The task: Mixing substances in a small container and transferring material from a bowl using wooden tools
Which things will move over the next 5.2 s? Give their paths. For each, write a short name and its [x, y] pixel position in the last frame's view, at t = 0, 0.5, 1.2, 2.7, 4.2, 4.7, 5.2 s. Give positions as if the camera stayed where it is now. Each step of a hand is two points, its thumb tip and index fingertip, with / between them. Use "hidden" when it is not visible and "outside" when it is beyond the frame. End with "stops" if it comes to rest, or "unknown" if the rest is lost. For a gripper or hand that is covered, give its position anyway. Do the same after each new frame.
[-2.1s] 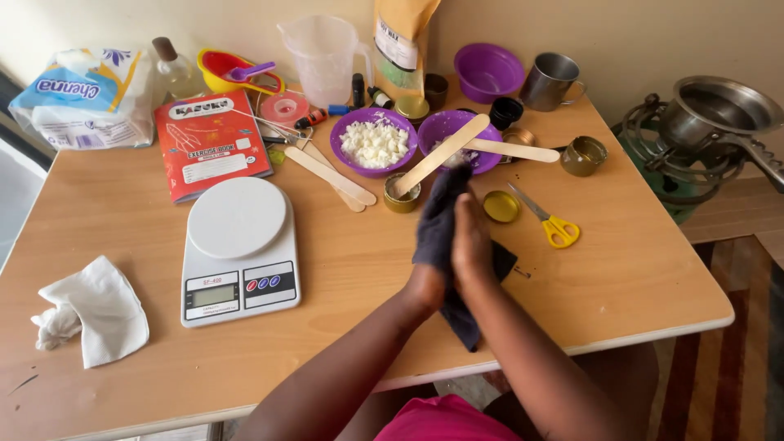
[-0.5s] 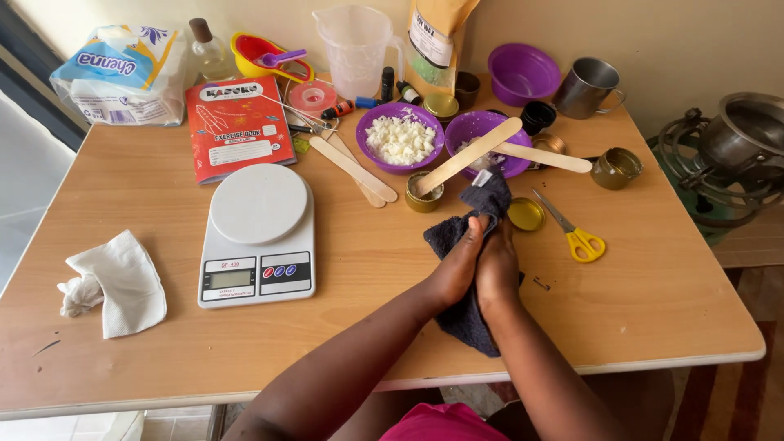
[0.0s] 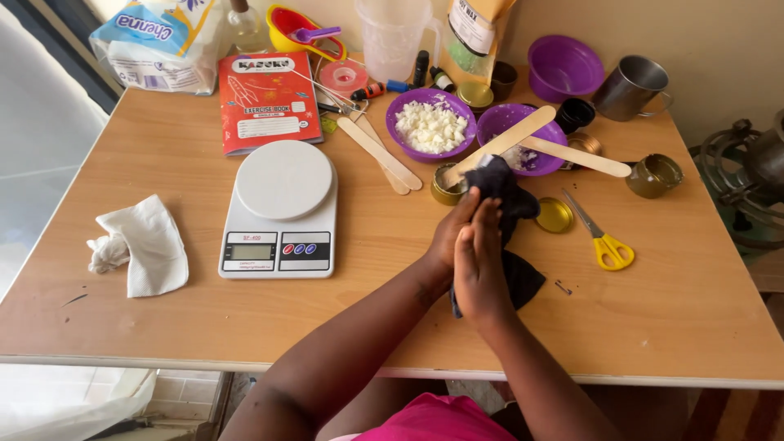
dark navy cloth: [502, 233] [487, 259] [491, 267] [510, 235] [512, 231] [499, 252] [502, 250]
left hand: [480, 190]/[491, 194] [503, 203]/[518, 208] [501, 193]/[516, 200] [480, 184]/[503, 199] [468, 182]/[511, 196] [490, 189]/[537, 212] [456, 180]/[507, 178]
right hand: [467, 228]/[483, 200] [528, 195]/[550, 175] [524, 175]/[544, 154] [455, 231]/[490, 198] [466, 235]/[499, 197] [531, 189]/[559, 166] [476, 240]/[489, 200]

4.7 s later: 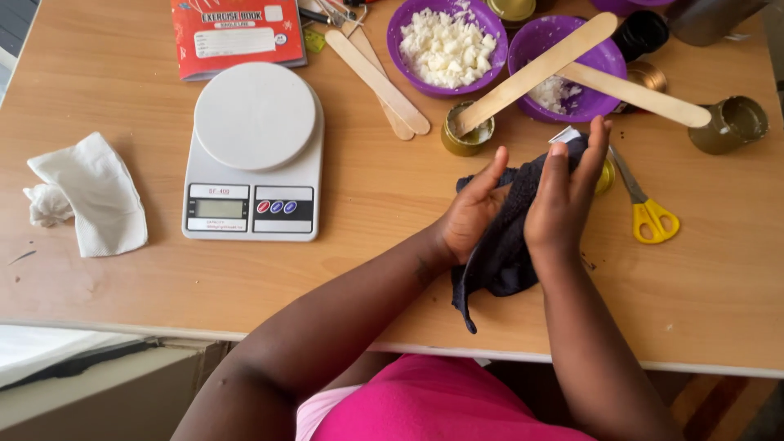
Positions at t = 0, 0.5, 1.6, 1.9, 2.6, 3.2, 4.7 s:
dark navy cloth: [508, 227] [513, 226] [505, 223] [516, 231] [487, 240] [539, 246] [509, 268]
left hand: [507, 149]/[564, 182] [464, 132]/[531, 131] [470, 124]/[546, 152] [432, 130]/[528, 121] [518, 149]/[547, 154] [540, 185]/[579, 201] [499, 166]/[550, 146]
right hand: [560, 149]/[601, 119] [482, 215]/[504, 164] [503, 183]/[527, 141] [438, 235]/[457, 181] [501, 158]/[510, 123] [646, 146]/[613, 148] [479, 214]/[491, 156]

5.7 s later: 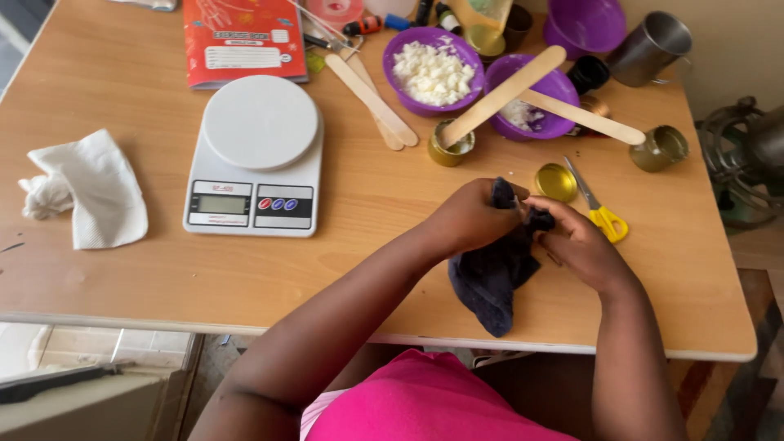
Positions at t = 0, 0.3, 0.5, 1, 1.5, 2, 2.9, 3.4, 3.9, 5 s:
dark navy cloth: [496, 263] [525, 243] [578, 197] [560, 237] [490, 284] [475, 262] [519, 295] [700, 301] [698, 296] [600, 248]
gold tin lid: [555, 183] [555, 183] [555, 183] [555, 183] [555, 183] [555, 183] [555, 183] [555, 183] [591, 179] [625, 165]
yellow-handled scissors: [598, 211] [598, 211] [598, 211] [598, 211] [598, 211] [598, 211] [598, 211] [598, 211] [617, 211] [655, 206]
left hand: [537, 216]/[533, 205] [633, 187]/[643, 177] [750, 119]/outside [479, 173]/[498, 178] [438, 273]/[448, 229] [470, 277]/[473, 238] [462, 213]/[464, 202] [523, 235]/[553, 203] [591, 234]/[598, 217] [452, 160]/[446, 139]
right hand: [542, 233]/[531, 193] [559, 246]/[564, 212] [607, 224]/[612, 204] [759, 290]/[742, 264] [599, 277]/[606, 303] [548, 264]/[531, 257] [497, 350]/[499, 306] [662, 323]/[678, 300] [649, 300]/[675, 273] [549, 249]/[544, 224]

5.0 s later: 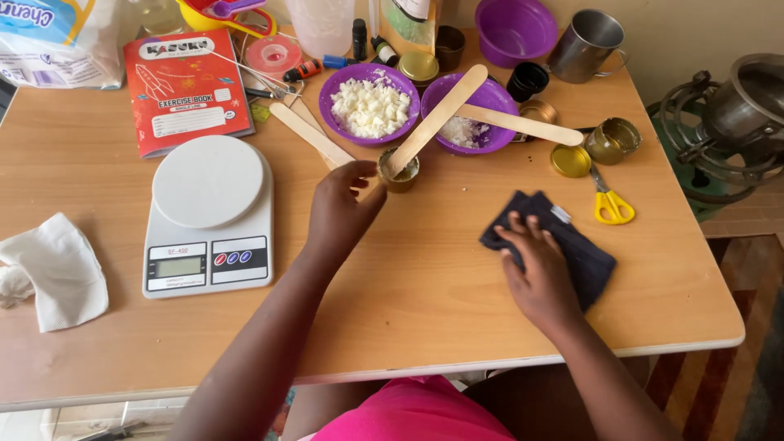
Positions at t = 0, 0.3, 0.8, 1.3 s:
dark navy cloth: [550, 249] [463, 268] [538, 288] [463, 222]
left hand: [388, 187]/[380, 169] [389, 188]/[381, 164] [388, 198]/[394, 172] [394, 188]/[396, 184]
right hand: [503, 257]/[494, 232] [424, 279]/[412, 266] [485, 294]/[517, 250] [425, 220]/[425, 201]

